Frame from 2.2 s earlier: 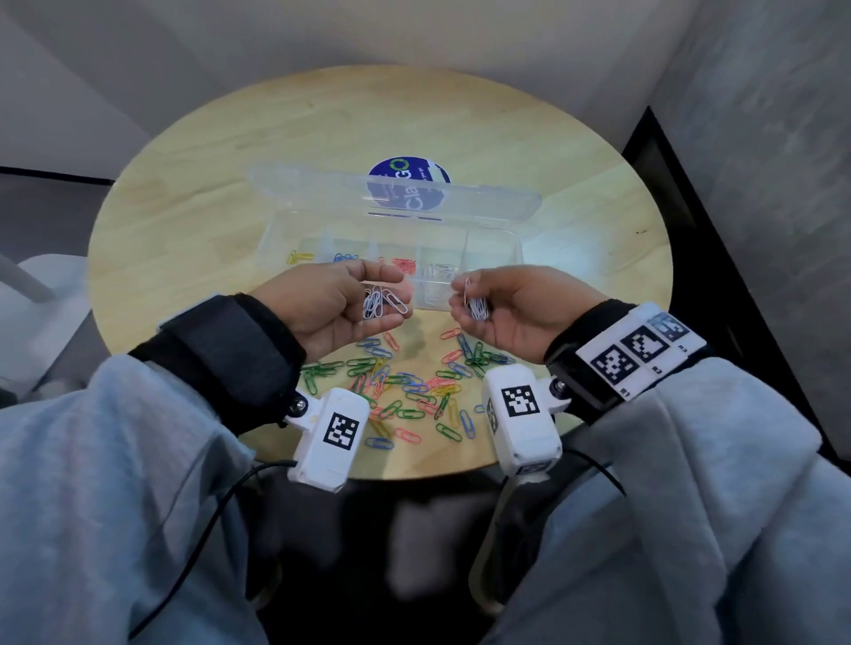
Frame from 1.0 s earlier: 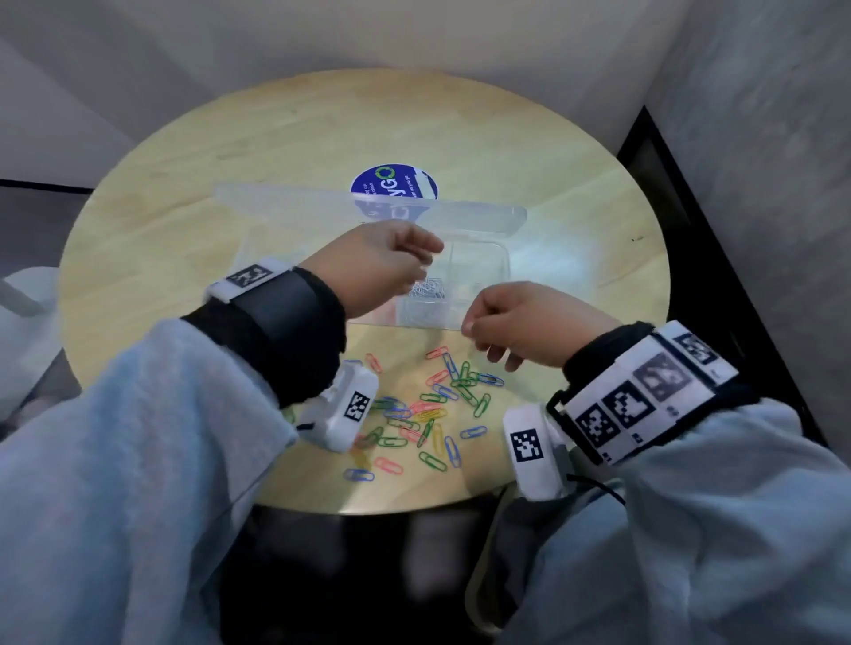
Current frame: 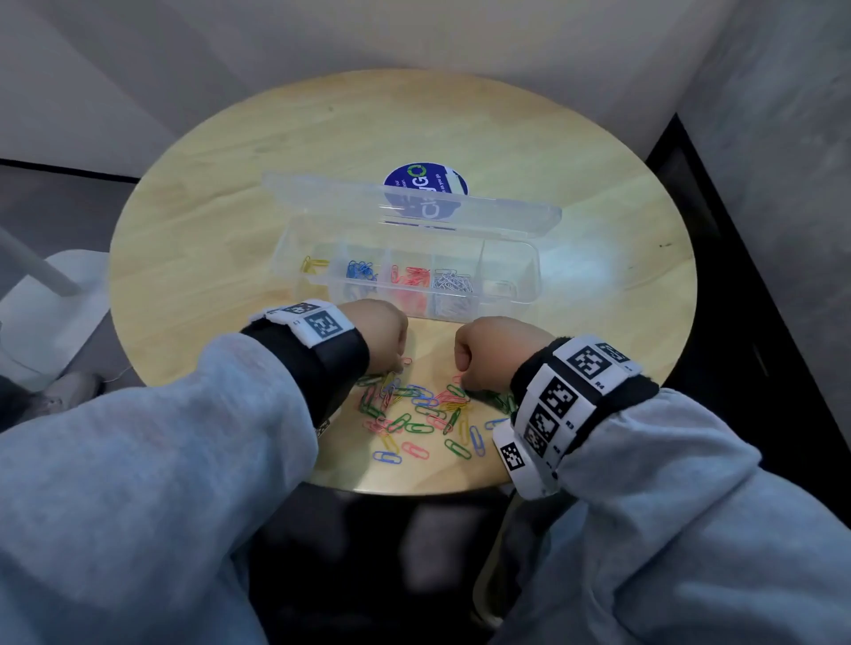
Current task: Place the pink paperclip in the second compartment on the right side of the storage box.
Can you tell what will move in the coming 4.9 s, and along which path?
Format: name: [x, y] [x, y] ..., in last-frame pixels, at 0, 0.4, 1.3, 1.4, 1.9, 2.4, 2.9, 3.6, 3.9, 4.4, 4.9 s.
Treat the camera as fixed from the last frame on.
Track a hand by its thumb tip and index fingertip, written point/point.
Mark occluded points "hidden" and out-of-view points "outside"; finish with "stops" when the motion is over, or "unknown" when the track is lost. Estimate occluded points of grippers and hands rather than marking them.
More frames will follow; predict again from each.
left hand: [402, 357]/[397, 348] [403, 358]/[402, 350] [448, 408]/[443, 398] [448, 409]/[445, 402] [404, 354]/[403, 347] [438, 410]/[442, 399] [436, 416]/[428, 415] [366, 357]/[386, 365] [379, 392]/[374, 392] [369, 422]/[394, 414] [377, 417]/[384, 415]
right hand: [463, 371]/[468, 366] [463, 371]/[458, 369] [464, 365]/[459, 370] [459, 365]/[460, 363] [472, 340]/[457, 350] [460, 403]/[452, 393] [469, 389]/[474, 385] [467, 352]/[452, 366] [435, 404]/[445, 402] [413, 451]/[423, 431] [422, 448]/[415, 444]

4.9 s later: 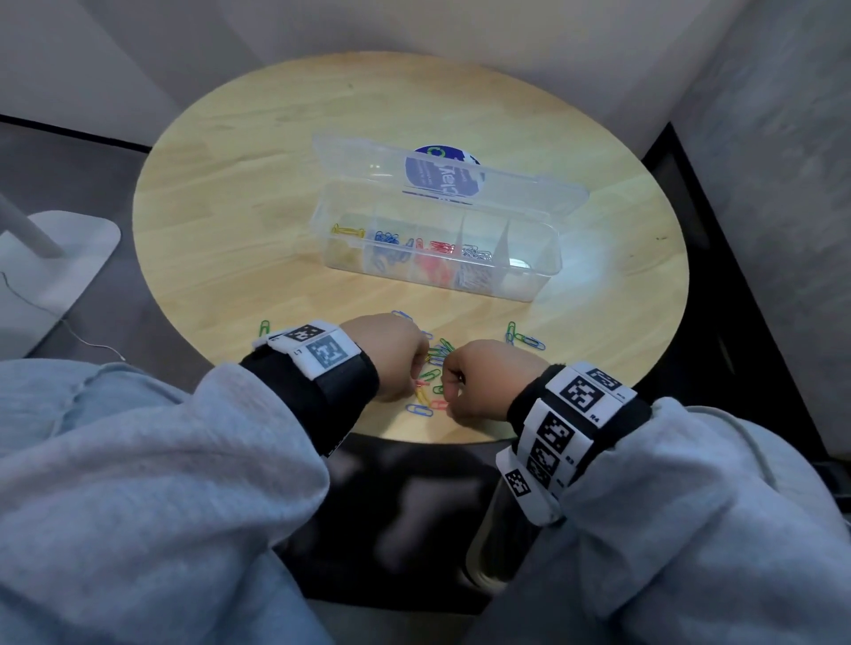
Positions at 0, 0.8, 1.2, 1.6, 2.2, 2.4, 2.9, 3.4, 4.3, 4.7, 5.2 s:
bunch of pink paperclips: hidden [343, 272] [343, 275] hidden hidden hidden hidden hidden hidden [327, 261] [324, 266]
bunch of pink paperclips: hidden [440, 318] [450, 335] hidden hidden hidden [461, 331] [456, 326] [454, 334] [449, 324] [443, 313]
left hand: [410, 374]/[417, 372] [341, 261]/[346, 261] [339, 262]/[352, 259] [389, 303]/[381, 307] [384, 343]/[394, 340] [380, 346]/[393, 343] [387, 350]/[396, 347] [389, 358]/[392, 355] [393, 332]/[382, 332] [342, 257]/[323, 246] [330, 258]/[363, 248]
right hand: [453, 402]/[446, 399] [448, 331]/[436, 313] [439, 322]/[431, 323] [413, 362]/[429, 348] [416, 359]/[418, 355] [422, 360]/[431, 354] [436, 327]/[446, 316] [439, 318]/[428, 320] [423, 325]/[434, 319] [419, 353]/[401, 351] [425, 361]/[424, 355]

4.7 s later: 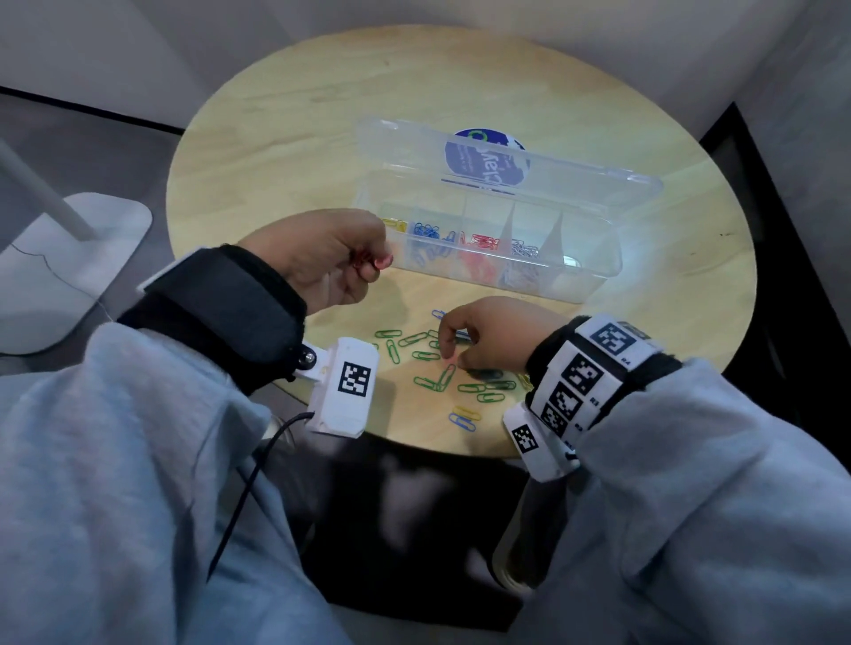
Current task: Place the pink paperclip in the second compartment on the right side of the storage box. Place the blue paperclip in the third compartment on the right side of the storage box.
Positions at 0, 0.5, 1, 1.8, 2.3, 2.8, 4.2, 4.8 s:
bunch of pink paperclips: [372, 261] [368, 265] [391, 258] [436, 202] hidden hidden hidden hidden
bunch of pink paperclips: [498, 329] [492, 316] [485, 304] [509, 219] hidden hidden hidden hidden
left hand: [388, 255]/[370, 244] [374, 255]/[410, 246] [377, 281]/[418, 239] [418, 207]/[455, 186] [487, 205]/[504, 189] [462, 304]/[464, 297] [461, 329]/[460, 329] [479, 299]/[497, 297]
right hand: [463, 358]/[444, 355] [469, 367]/[469, 361] [482, 316]/[468, 307] [510, 205]/[503, 191] [574, 244]/[558, 240] [593, 343]/[603, 339] [543, 356]/[556, 361] [583, 312]/[578, 319]

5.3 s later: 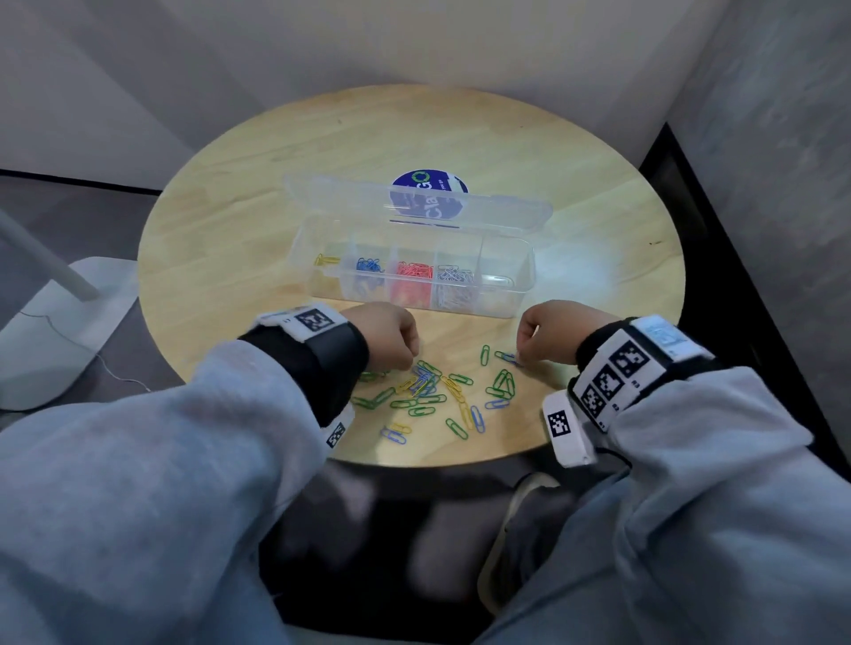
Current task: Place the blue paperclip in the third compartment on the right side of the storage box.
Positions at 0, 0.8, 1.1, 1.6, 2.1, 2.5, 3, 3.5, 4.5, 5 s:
bunch of blue paperclips: hidden hidden hidden [394, 339] [384, 336] [388, 338] [394, 341] [399, 345] [240, 308] [245, 317]
bunch of blue paperclips: hidden hidden hidden hidden hidden hidden [501, 381] [484, 379] [449, 375] hidden
left hand: [406, 353]/[417, 350] [432, 384]/[420, 374] [432, 381]/[419, 379] [411, 336]/[402, 326] [400, 322]/[414, 322] [430, 399]/[419, 389] [428, 398]/[420, 394] [407, 353]/[397, 335] [263, 269]/[279, 288] [282, 293]/[290, 301]
right hand: [522, 355]/[527, 351] [509, 361]/[519, 357] [501, 362]/[486, 363] [504, 395]/[496, 389] [499, 398]/[491, 401] [502, 364]/[506, 363] [486, 365]/[485, 381] [472, 418]/[500, 413] [443, 365]/[420, 370] [390, 440]/[388, 425]

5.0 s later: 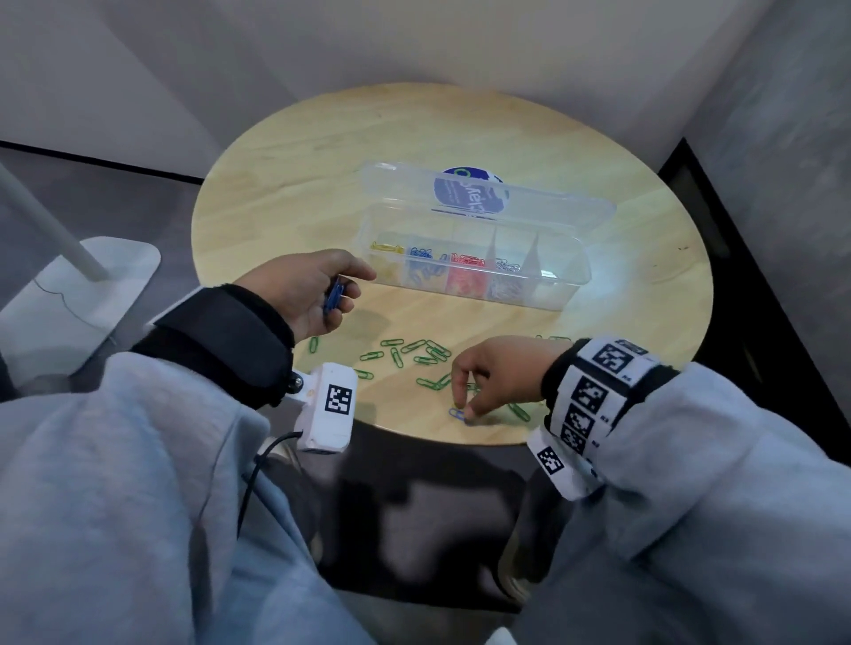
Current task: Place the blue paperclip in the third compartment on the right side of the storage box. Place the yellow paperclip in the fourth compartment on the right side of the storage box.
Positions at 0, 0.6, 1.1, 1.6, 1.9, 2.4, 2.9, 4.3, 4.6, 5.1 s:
bunch of blue paperclips: [332, 295] [365, 311] [418, 295] [437, 305] [421, 309] [435, 303] [408, 244] hidden hidden hidden
bunch of blue paperclips: hidden hidden [538, 308] [487, 328] [485, 288] [437, 304] hidden hidden hidden hidden
left hand: [367, 273]/[375, 282] [401, 288]/[404, 297] [418, 235]/[446, 271] [446, 249]/[468, 282] [437, 264]/[452, 287] [433, 264]/[460, 274] [405, 240]/[428, 215] [466, 394]/[458, 354] [461, 379]/[466, 366] [463, 378]/[469, 369]
right hand: [464, 418]/[459, 404] [446, 372]/[453, 370] [520, 291]/[509, 284] [485, 314]/[456, 315] [487, 286]/[458, 272] [478, 289]/[441, 251] [512, 365]/[509, 352] [510, 379]/[509, 358] [513, 371]/[511, 355] [518, 371]/[516, 370]

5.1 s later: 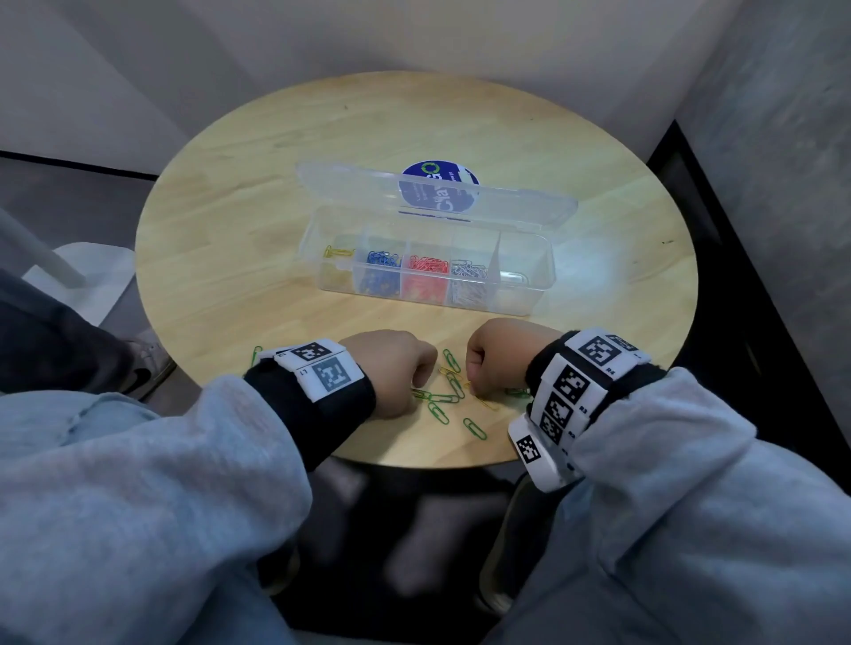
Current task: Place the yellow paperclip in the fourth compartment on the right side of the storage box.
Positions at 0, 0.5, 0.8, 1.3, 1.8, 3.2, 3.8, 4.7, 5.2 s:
bunch of yellow paperclips: hidden hidden hidden hidden hidden hidden [248, 303] [323, 328] [353, 322]
bunch of yellow paperclips: hidden hidden hidden hidden hidden hidden hidden [393, 310] [355, 316]
left hand: [415, 394]/[420, 385] [412, 388]/[418, 373] [411, 384]/[418, 378] [403, 356]/[410, 348] [414, 386]/[412, 366] [411, 376]/[418, 379] [272, 290]/[274, 292] [336, 264]/[348, 307] [346, 261]/[383, 295]
right hand: [476, 384]/[474, 383] [503, 366]/[488, 365] [490, 394]/[498, 385] [484, 401]/[491, 400] [479, 377]/[486, 376] [447, 368]/[447, 358] [432, 377]/[434, 372] [403, 297]/[368, 292] [388, 304]/[345, 265]

